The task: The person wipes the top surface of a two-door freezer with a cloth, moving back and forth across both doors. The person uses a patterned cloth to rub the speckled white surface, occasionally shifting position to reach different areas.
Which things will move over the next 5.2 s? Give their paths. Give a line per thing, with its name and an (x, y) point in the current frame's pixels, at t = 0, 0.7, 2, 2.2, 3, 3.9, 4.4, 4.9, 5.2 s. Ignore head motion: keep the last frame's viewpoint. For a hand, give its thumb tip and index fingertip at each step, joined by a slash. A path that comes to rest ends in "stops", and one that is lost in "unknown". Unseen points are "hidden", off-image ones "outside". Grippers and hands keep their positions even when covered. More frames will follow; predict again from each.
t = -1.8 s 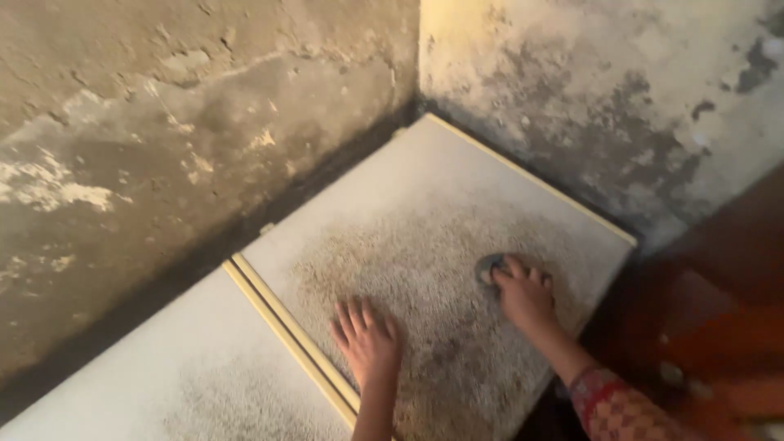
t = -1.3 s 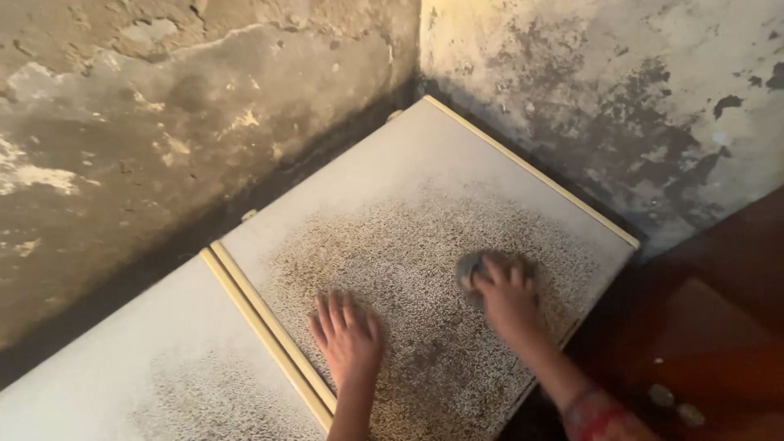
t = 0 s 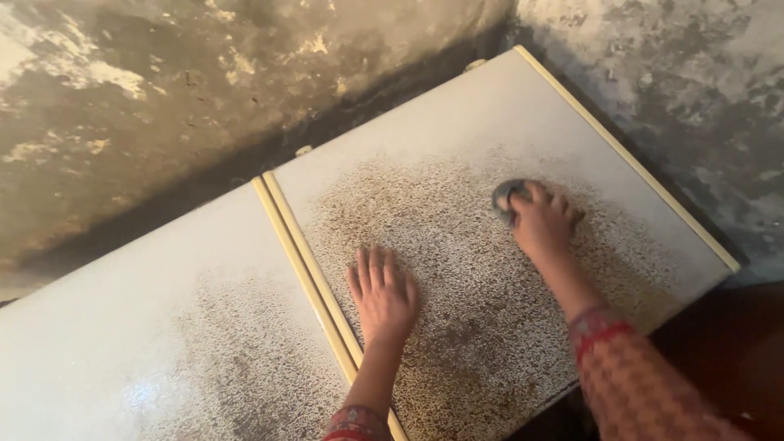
dark patterned cloth: (519, 201) (521, 245) (513, 184) (508, 203) (478, 207) (409, 259) (368, 210) (376, 273) (372, 222)
left hand: (411, 272)/(387, 247) (411, 273)/(387, 248) (410, 273)/(385, 249) (409, 273)/(384, 249) (409, 273)/(385, 249) (441, 280)/(427, 248) (393, 214)/(384, 198) (407, 294)/(381, 260) (394, 229)/(379, 202)
right hand: (517, 231)/(512, 209) (518, 266)/(508, 246) (511, 208)/(503, 188) (507, 231)/(494, 205) (466, 229)/(467, 204) (479, 256)/(489, 231) stops

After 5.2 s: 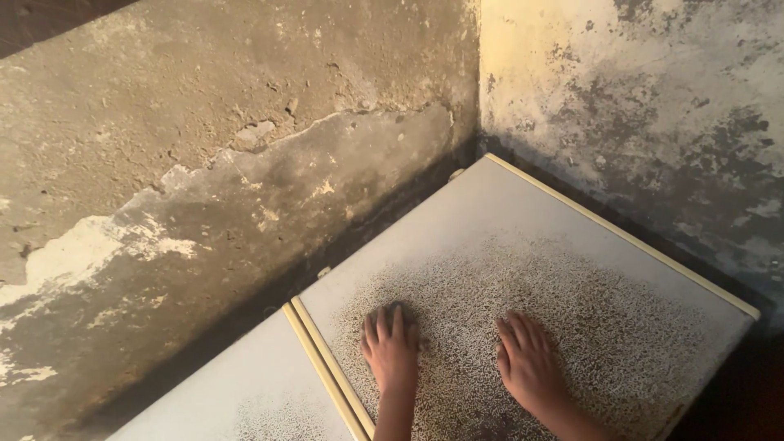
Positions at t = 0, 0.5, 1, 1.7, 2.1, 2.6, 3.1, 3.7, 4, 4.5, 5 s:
dark patterned cloth: (392, 325) (404, 356) (391, 309) (396, 297) (395, 354) (384, 309) (381, 356) (379, 347) (378, 355) (379, 326) (395, 319)
left hand: (413, 328)/(396, 305) (425, 364)/(409, 343) (412, 317)/(396, 299) (407, 297)/(396, 277) (413, 363)/(397, 346) (397, 311)/(380, 294) (397, 355)/(381, 340) (401, 350)/(382, 331) (394, 352)/(379, 338) (397, 333)/(388, 317) (410, 317)/(400, 304)

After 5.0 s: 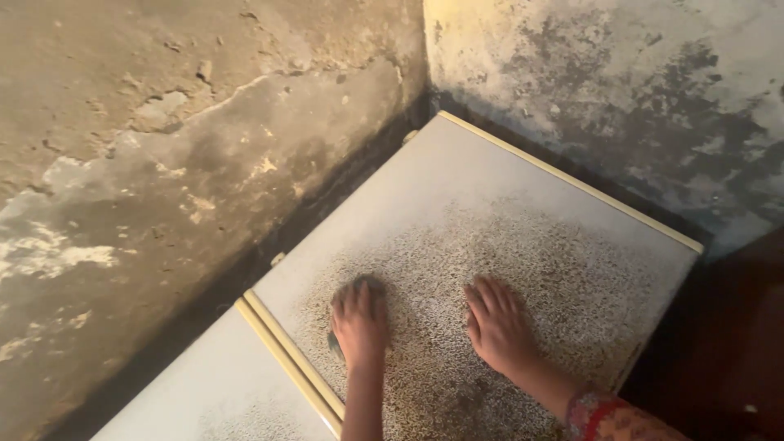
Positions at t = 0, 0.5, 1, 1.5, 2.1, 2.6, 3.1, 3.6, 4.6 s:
dark patterned cloth: (361, 300) (384, 301) (379, 291) (401, 304) (415, 321) (406, 280) (413, 314) (383, 266) (444, 325)
left hand: (377, 296)/(365, 284) (406, 304)/(394, 285) (397, 291)/(383, 271) (422, 314)/(407, 289) (383, 315)/(376, 294) (416, 274)/(405, 247) (441, 340)/(425, 302) (381, 271)/(378, 244) (407, 327)/(386, 305)

